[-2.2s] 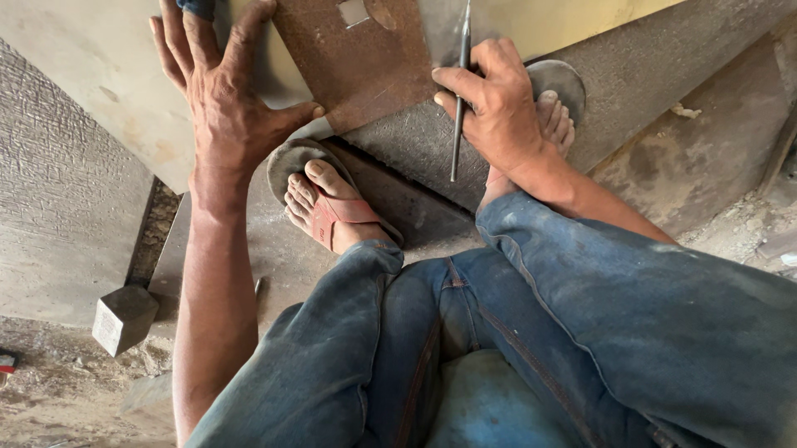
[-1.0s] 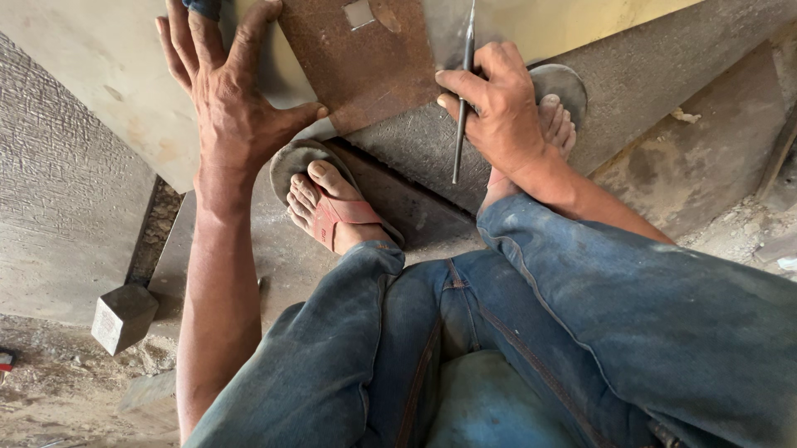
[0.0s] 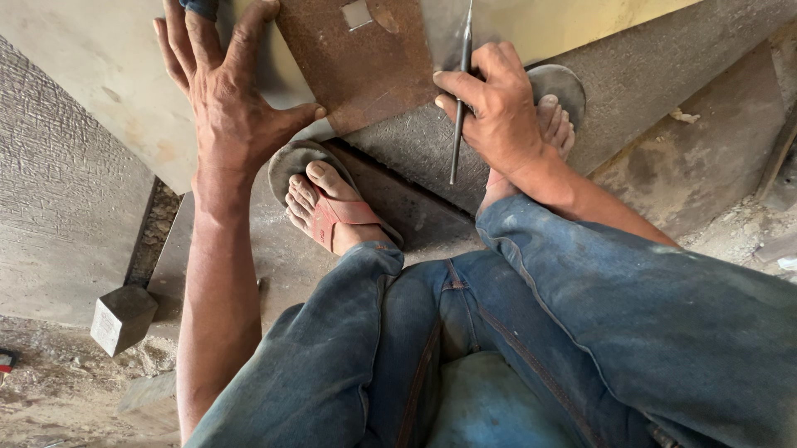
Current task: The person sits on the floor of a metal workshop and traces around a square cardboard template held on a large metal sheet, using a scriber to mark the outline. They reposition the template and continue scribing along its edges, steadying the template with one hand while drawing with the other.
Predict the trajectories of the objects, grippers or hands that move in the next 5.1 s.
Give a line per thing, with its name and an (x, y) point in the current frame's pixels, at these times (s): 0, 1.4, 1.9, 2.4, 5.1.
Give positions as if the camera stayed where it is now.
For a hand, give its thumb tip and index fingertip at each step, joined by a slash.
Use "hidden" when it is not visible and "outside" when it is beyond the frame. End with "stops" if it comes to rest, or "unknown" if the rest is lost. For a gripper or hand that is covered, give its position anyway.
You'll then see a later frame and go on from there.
brown square template with a square hole: (360, 52) (355, 39) (354, 39) (356, 32) (367, 34)
metal scriber: (462, 92) (482, 64) outside (531, 2) outside
left hand: (322, 108)/(271, 9) (393, 100)/(404, 24) (396, 98)/(409, 29) (394, 88)/(407, 18) (413, 84)/(417, 12)
right hand: (437, 103)/(438, 78) (442, 85)/(450, 55) outside outside outside

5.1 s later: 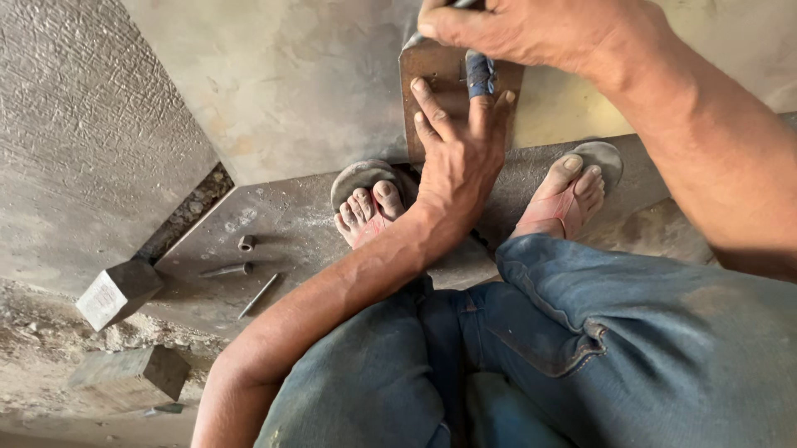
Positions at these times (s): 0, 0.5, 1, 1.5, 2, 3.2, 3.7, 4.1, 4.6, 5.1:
brown square template with a square hole: (458, 97) (459, 94) (457, 98) (458, 94) (474, 80) (455, 96) (455, 96) (495, 94) (456, 111) (378, 113)
metal scriber: (458, 6) (488, 10) (522, 14) (662, 68) (426, 132) (571, 74) (532, 126) (557, 114) (596, 140) (506, 146)
left hand: (483, 146)/(505, 91) (483, 140)/(505, 86) (483, 143)/(505, 89) (481, 135)/(502, 86) (488, 146)/(497, 111) (429, 132)/(444, 95) (269, 121)/(193, 96) (388, 139)/(340, 91) (427, 160)/(394, 92) (357, 145)/(321, 92)

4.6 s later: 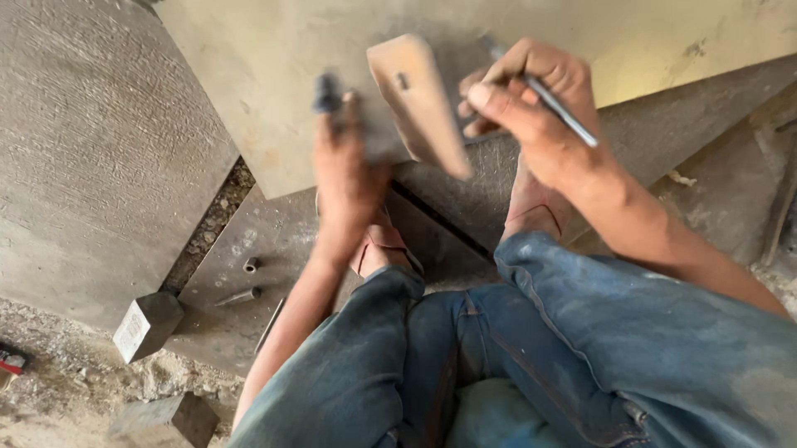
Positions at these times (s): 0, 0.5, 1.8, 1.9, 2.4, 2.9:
brown square template with a square hole: (418, 106) (342, 114) (328, 124) (334, 124) (343, 118) (340, 117)
metal scriber: (536, 87) (463, 122) (423, 145) (418, 153) (429, 156) (424, 157)
left hand: (396, 152)/(353, 93) (317, 137)/(282, 97) (295, 180)/(262, 78) (302, 177)/(269, 78) (313, 173)/(286, 71) (310, 170)/(284, 74)
right hand: (487, 96)/(495, 95) (433, 146)/(442, 129) (391, 155)/(399, 137) (391, 160)/(397, 136) (410, 165)/(407, 152) (410, 166)/(408, 160)

